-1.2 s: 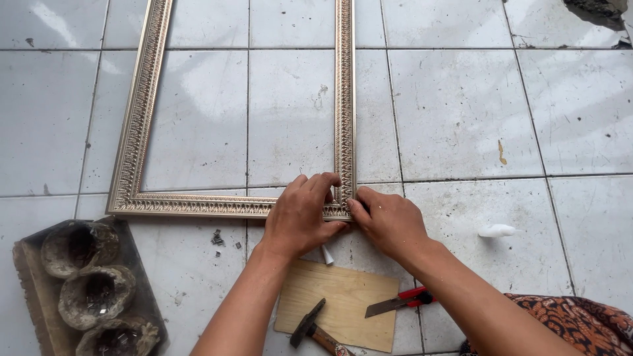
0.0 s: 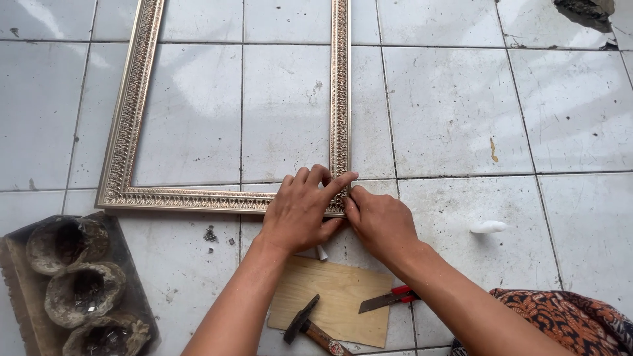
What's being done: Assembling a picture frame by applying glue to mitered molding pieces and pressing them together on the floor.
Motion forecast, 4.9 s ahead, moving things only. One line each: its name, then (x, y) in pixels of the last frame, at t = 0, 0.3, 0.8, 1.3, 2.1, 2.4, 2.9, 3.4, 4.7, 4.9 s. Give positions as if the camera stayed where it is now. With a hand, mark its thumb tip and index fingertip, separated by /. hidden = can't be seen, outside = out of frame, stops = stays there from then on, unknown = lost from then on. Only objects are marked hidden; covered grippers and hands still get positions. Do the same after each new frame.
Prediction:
small white glue bottle: (489, 227) (489, 227) (489, 227) (489, 227) (489, 227) (489, 227) (412, 218) (376, 234) stops
left hand: (336, 218)/(349, 176) (337, 218)/(353, 177) (338, 218)/(355, 179) (341, 219)/(354, 184) (344, 223)/(353, 189) stops
right hand: (350, 198)/(358, 212) (349, 199)/(357, 212) (348, 200)/(355, 212) (350, 195)/(360, 232) (493, 159)/(467, 156) (506, 263)/(504, 207) (404, 227)/(399, 213) (378, 246)/(384, 237) (375, 244)/(380, 241) (375, 244)/(380, 241)

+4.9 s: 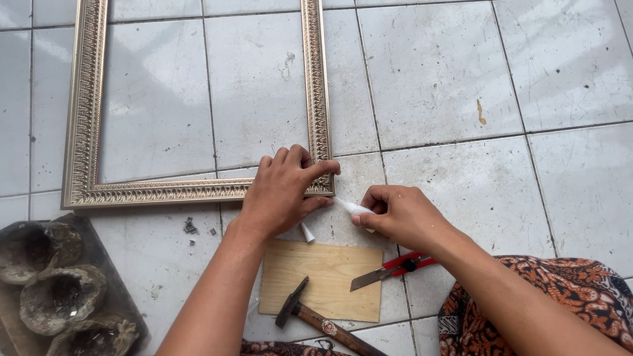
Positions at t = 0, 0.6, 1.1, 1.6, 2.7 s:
small white glue bottle: (358, 211) (359, 211) (358, 210) (418, 161) (423, 163)
right hand: (361, 222)/(366, 218) (363, 221)/(367, 218) (362, 220)/(367, 218) (414, 171)/(423, 158) (355, 185)/(342, 175)

